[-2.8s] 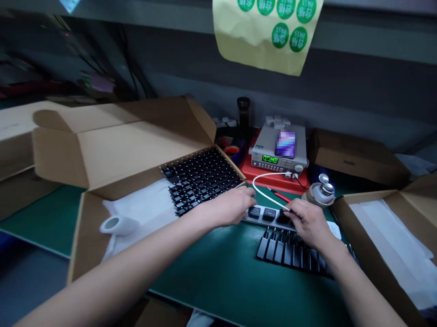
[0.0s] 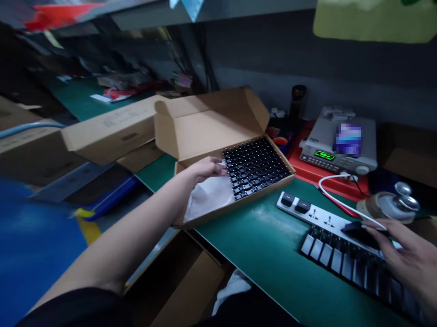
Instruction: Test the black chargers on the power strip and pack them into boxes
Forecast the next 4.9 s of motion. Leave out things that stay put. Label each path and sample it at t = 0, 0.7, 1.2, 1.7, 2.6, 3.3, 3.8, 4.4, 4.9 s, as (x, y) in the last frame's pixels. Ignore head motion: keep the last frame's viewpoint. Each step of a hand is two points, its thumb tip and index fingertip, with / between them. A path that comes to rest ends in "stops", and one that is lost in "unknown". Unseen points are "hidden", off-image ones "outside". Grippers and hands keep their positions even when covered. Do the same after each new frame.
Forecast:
white USB test cable: (326, 194) (360, 192) (331, 199) (329, 198) (331, 199) (302, 149) (305, 145) (311, 144) (315, 144)
pair of black chargers: (362, 233) (362, 233) (362, 233) (362, 233) (381, 245) (238, 207) (226, 195) hidden hidden
pair of black chargers: (312, 246) (306, 245) (328, 215) (323, 217) stops
pair of black chargers: hidden outside outside outside hidden hidden hidden (414, 307) (392, 295)
left hand: (223, 171)/(226, 162) (306, 255)/(315, 241) (321, 225)/(336, 226) (311, 211)/(322, 212) (373, 251)/(378, 234) (245, 219)/(246, 191) (237, 197)/(233, 196) (293, 202)/(296, 188) (291, 196)/(292, 200)
right hand: (368, 229)/(364, 223) (401, 236)/(394, 235) (393, 238)/(388, 237) (392, 237)/(387, 236) (395, 237)/(390, 233) (287, 193)/(290, 196) (318, 208)/(316, 199) (392, 303)/(414, 292) (388, 303)/(392, 280)

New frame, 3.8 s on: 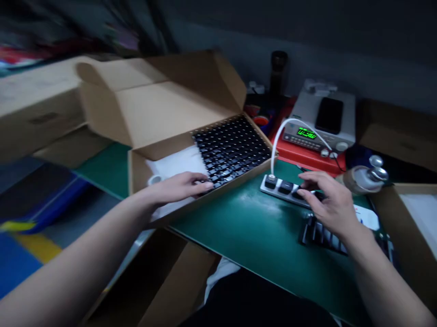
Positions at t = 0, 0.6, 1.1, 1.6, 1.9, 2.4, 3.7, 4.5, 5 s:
white USB test cable: (288, 121) (295, 120) (299, 120) (292, 120) (298, 120) (292, 121) (288, 150) (284, 153) (296, 154)
pair of black chargers: (279, 184) (279, 184) (279, 184) (279, 184) (279, 184) (278, 185) (189, 158) hidden hidden
pair of black chargers: hidden (377, 259) (363, 254) (342, 205) (346, 207) (343, 206) hidden hidden hidden
pair of black chargers: (313, 233) (313, 233) (313, 233) (313, 233) (313, 233) (313, 233) (313, 233) (283, 216) (271, 201)
left hand: (215, 186)/(212, 185) (278, 184)/(280, 170) (275, 179)/(276, 182) (285, 182)/(287, 181) (289, 186)/(293, 186) (274, 188)/(280, 178) (200, 171)/(199, 154) (294, 239)/(290, 209) (264, 210)/(273, 200)
right hand: (303, 189)/(301, 179) (361, 259)/(378, 247) (359, 260)/(363, 242) (342, 211)/(333, 206) (348, 212)/(344, 204) (341, 214)/(338, 196) (307, 185)/(304, 184) (309, 186)/(305, 187) (332, 192)/(327, 193)

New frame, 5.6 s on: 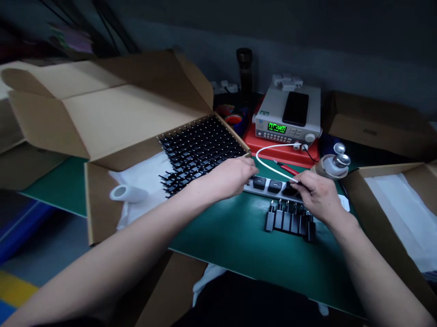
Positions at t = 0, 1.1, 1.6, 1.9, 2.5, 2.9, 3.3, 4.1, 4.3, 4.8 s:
white USB test cable: (259, 159) (267, 167) (267, 166) (268, 166) (268, 165) (281, 165) (275, 171) stops
pair of black chargers: (282, 187) (277, 187) (149, 147) (162, 165) hidden hidden hidden hidden hidden hidden
pair of black chargers: hidden (310, 194) (310, 194) (310, 194) (310, 194) (310, 194) (310, 194) (310, 194) (310, 194) (322, 200)
pair of black chargers: (274, 221) (274, 221) (274, 221) (274, 221) (274, 221) (271, 219) (283, 189) stops
left hand: (246, 180)/(256, 178) (289, 201)/(296, 190) (157, 155)/(149, 130) (158, 176)/(170, 164) (276, 233)/(272, 201) (266, 229)/(273, 214) (275, 199)/(287, 194) (263, 188)/(282, 174) (273, 192)/(291, 176) (310, 202)/(316, 198)
right hand: (295, 183)/(292, 186) (314, 187)/(309, 188) unknown

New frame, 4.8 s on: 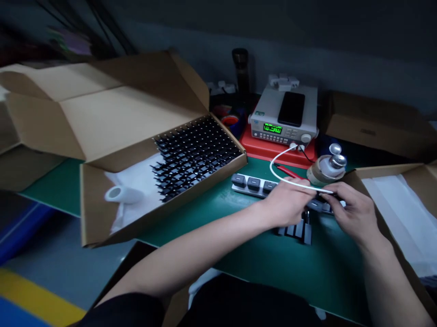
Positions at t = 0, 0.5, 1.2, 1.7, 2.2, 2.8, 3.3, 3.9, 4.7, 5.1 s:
white USB test cable: (273, 172) (307, 116) (250, 114) (250, 114) (250, 114) (250, 114) (249, 116) (255, 116) (250, 115) (298, 99)
pair of black chargers: (318, 202) (317, 212) (136, 156) (155, 149) (156, 150) (148, 148) hidden hidden hidden hidden
pair of black chargers: (304, 232) (304, 232) (304, 232) (304, 232) (306, 231) (309, 231) (309, 197) (311, 196) hidden hidden
left hand: (305, 204)/(311, 200) (304, 220)/(312, 207) (139, 167)/(139, 154) (156, 163)/(159, 148) (160, 160)/(152, 144) (163, 155)/(135, 127) (241, 177)/(242, 172) (254, 183)/(257, 184) (242, 193)/(248, 178) (254, 198)/(257, 181)
right hand: (325, 194)/(322, 193) (293, 170)/(296, 166) (239, 180)/(240, 173) unknown

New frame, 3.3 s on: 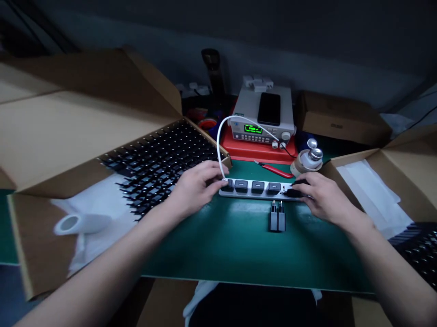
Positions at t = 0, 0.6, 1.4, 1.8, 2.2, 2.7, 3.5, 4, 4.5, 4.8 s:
white USB test cable: (227, 118) (234, 118) (228, 117) (273, 100) (247, 115) (243, 121) (262, 117) (255, 123) stops
pair of black chargers: (235, 185) (235, 185) (233, 188) (239, 189) (159, 189) (113, 174) hidden hidden hidden hidden
pair of black chargers: (277, 221) (277, 221) (277, 221) (277, 221) (277, 221) (277, 221) (277, 221) (274, 213) (229, 187) (238, 187)
left hand: (227, 181)/(228, 176) (242, 185)/(244, 186) (230, 197)/(234, 181) (243, 200)/(244, 182) (164, 205)/(169, 169) (113, 191)/(116, 177) (208, 204)/(207, 183) (276, 231)/(278, 211) (223, 197)/(236, 189) (237, 189)/(247, 185)
right hand: (303, 195)/(294, 189) (303, 191)/(298, 186) (249, 181)/(247, 169) (256, 173)/(256, 173) (253, 181)/(255, 182) (254, 182)/(253, 183) (265, 177)/(266, 178) (273, 186)/(276, 189) stops

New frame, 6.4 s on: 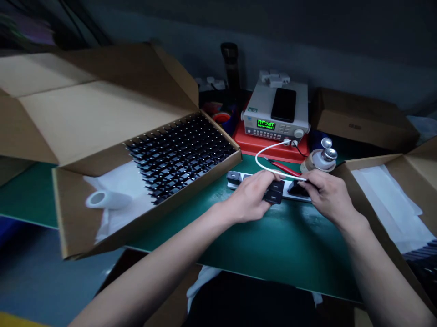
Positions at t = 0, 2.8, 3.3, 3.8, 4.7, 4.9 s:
white USB test cable: (258, 163) (309, 130) (257, 111) (245, 110) stops
pair of black chargers: (300, 189) (306, 197) (108, 191) (135, 191) hidden hidden
left hand: (273, 198)/(283, 184) (313, 215)/(312, 187) (131, 203)/(126, 169) (128, 203)/(146, 187) (113, 207)/(132, 182) (104, 211)/(119, 198)
right hand: (302, 182)/(298, 183) (305, 171)/(305, 168) (224, 172)/(234, 174) (262, 202)/(265, 191) (270, 222)/(270, 214) (270, 222)/(270, 214)

